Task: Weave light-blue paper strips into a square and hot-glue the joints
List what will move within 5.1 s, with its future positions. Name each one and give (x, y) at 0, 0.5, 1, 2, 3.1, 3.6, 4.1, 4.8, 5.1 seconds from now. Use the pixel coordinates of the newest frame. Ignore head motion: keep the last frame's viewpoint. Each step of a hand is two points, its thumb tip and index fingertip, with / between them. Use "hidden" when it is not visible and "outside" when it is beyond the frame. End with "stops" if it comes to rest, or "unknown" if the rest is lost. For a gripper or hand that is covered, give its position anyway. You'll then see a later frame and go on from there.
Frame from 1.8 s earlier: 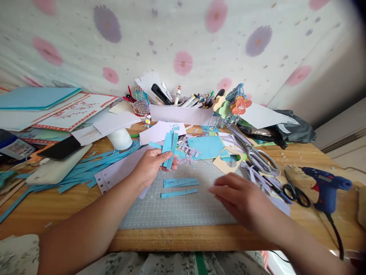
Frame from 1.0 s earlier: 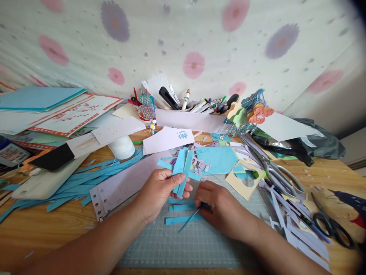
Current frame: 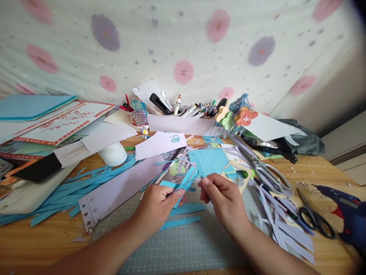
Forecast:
woven light-blue paper strips: (182, 188) (184, 188) (183, 187) (183, 192) (185, 199) (185, 198) (186, 202) (188, 201) (189, 204)
light-blue paper strip: (200, 181) (200, 174) (197, 177) (193, 178) (196, 183) (196, 180) (195, 188) (196, 188) (197, 189)
left hand: (186, 191)/(185, 206) (188, 194)/(186, 208) (187, 191)/(185, 206) (188, 194)/(186, 207) (190, 204)/(188, 217) (192, 203)/(189, 215) (194, 208)/(192, 219) (196, 211)/(191, 220) (195, 217)/(192, 227)
right hand: (201, 178)/(201, 196) (201, 179)/(200, 193) (199, 181)/(202, 195) (194, 184)/(198, 179) (200, 188)/(196, 188) (198, 187)/(198, 186) (199, 195)/(195, 194) (200, 198)/(191, 185) (207, 222)/(196, 176)

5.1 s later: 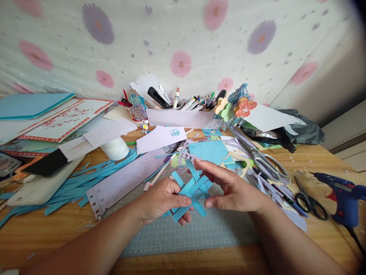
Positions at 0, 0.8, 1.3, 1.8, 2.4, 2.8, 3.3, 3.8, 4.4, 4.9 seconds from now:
woven light-blue paper strips: (189, 192) (192, 202) (192, 199) (191, 200) (189, 198) (170, 163) (171, 162) (172, 166) (177, 173) (182, 179)
light-blue paper strip: hidden hidden hidden hidden hidden (180, 198) (180, 196) (191, 183) (199, 178) (204, 177)
left hand: (195, 203)/(192, 213) (195, 209)/(192, 219) (194, 210)/(191, 219) (195, 210)/(191, 219) (192, 203)/(189, 212) (175, 167)/(175, 174) (176, 168)/(175, 176) (177, 170)/(178, 176) (184, 180)/(183, 191) (184, 185)/(182, 196)
right hand: (206, 207)/(195, 166) (208, 214)/(185, 184) (206, 216)/(184, 184) (205, 214)/(183, 186) (205, 212)/(187, 173) (189, 201)/(185, 199) (193, 198)/(189, 199) (195, 185)/(197, 189) (197, 171)/(201, 175) (200, 168)/(201, 174)

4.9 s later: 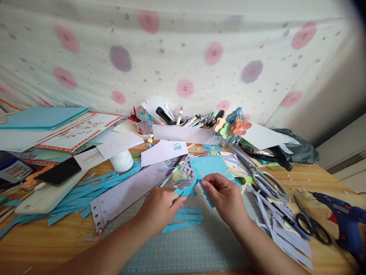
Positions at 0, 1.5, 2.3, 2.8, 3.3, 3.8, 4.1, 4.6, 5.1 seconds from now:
woven light-blue paper strips: (184, 191) (186, 189) (187, 190) (188, 190) (187, 186) (187, 192) (187, 192) (189, 197) (193, 207)
light-blue paper strip: (205, 189) (192, 181) hidden hidden hidden hidden hidden hidden hidden
left hand: (186, 197)/(183, 209) (190, 197)/(188, 207) (191, 198)/(187, 210) (192, 199)/(188, 211) (194, 196)/(193, 203) (184, 185)/(180, 179) (182, 183)/(180, 181) (183, 184)/(179, 188) (190, 194)/(184, 199)
right hand: (201, 181)/(202, 187) (202, 187)/(202, 172) (199, 189)/(199, 173) (200, 188)/(199, 173) (193, 187)/(197, 196) (192, 191)/(198, 199) (193, 192)/(199, 200) (197, 185)/(195, 176) (196, 188)/(197, 192)

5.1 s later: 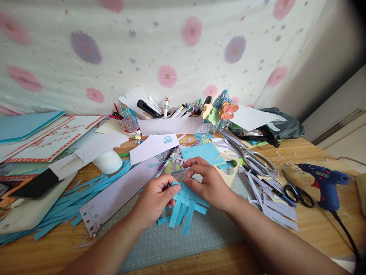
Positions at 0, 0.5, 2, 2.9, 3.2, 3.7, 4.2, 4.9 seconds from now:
woven light-blue paper strips: (185, 199) (185, 196) (182, 190) (181, 187) (179, 185) (178, 186) (176, 182) (174, 183)
left hand: (181, 186)/(176, 192) (179, 183)/(175, 190) (181, 185)/(179, 190) (184, 189)/(181, 191) (181, 185)/(178, 192) (181, 186)/(181, 188) (181, 184)/(181, 185) (181, 184)/(181, 182)
right hand: (186, 179)/(187, 183) (188, 175)/(185, 169) (184, 175)/(192, 178) (184, 173)/(189, 176) (185, 177)/(191, 178) (184, 175)/(192, 178) (184, 174)/(190, 180) (181, 175)/(187, 184)

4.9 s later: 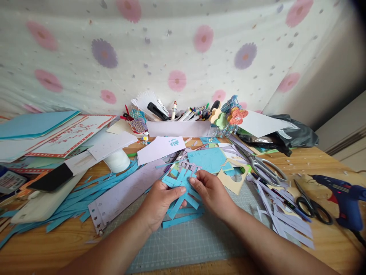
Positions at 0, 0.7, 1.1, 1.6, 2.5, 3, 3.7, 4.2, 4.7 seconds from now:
woven light-blue paper strips: (181, 186) (184, 188) (183, 193) (184, 191) (184, 185) (183, 181) (184, 182) (184, 182) (182, 186)
left hand: (189, 187)/(188, 185) (179, 181)/(176, 169) (179, 183)/(178, 177) (181, 184)/(178, 178) (180, 179)/(175, 175) (180, 177)/(181, 175) (174, 174)/(171, 181) (178, 176)/(174, 184) (180, 178)/(177, 181)
right hand: (189, 178)/(194, 187) (188, 188)/(194, 190) (189, 187)/(195, 190) (188, 186)/(194, 187) (190, 182)/(194, 174) (187, 183)/(185, 183) (187, 186)/(188, 187) (186, 187)/(185, 188) (183, 195)/(187, 199)

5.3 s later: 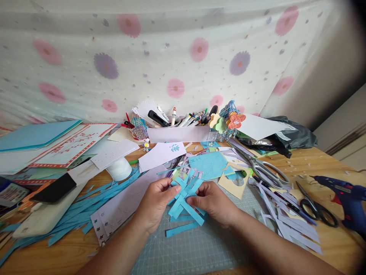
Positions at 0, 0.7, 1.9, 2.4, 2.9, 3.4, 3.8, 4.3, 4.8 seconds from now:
woven light-blue paper strips: (186, 193) (189, 189) (188, 189) (191, 193) (187, 186) (186, 188) (186, 188) (186, 188) (188, 191)
left hand: (183, 185)/(179, 191) (184, 188)/(178, 197) (187, 192)/(187, 194) (189, 197)/(188, 198) (186, 191)/(186, 191) (185, 190)/(186, 192) (186, 190)/(185, 193) (185, 190)/(185, 192) (186, 192)/(186, 195)
right hand: (186, 201)/(193, 207) (190, 193)/(197, 197) (188, 195)/(192, 201) (197, 183)/(198, 177) (190, 199)/(192, 189) (187, 196)/(196, 203) (189, 195)/(196, 200) (192, 186)/(200, 195) (193, 191)/(201, 196)

